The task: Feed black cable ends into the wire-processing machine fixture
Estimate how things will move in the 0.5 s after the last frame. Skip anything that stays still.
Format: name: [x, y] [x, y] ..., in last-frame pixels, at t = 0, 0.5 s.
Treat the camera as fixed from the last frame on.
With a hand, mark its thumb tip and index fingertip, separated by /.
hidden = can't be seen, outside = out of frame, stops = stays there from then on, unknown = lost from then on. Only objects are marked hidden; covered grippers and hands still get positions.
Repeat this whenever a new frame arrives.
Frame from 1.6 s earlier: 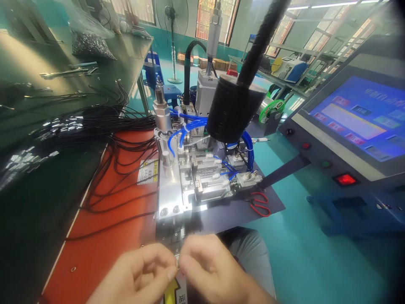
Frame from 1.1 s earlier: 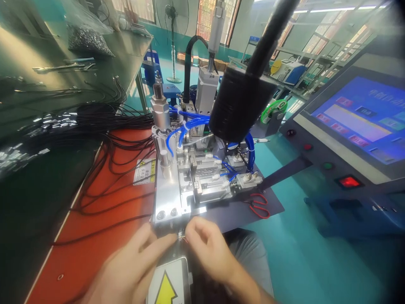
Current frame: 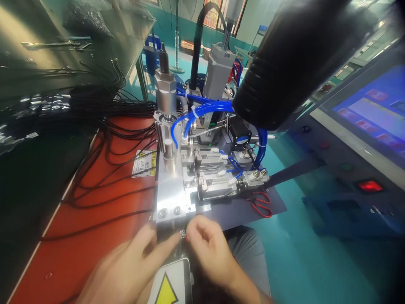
left hand: [156, 263]/[175, 236] [161, 269]/[175, 234]

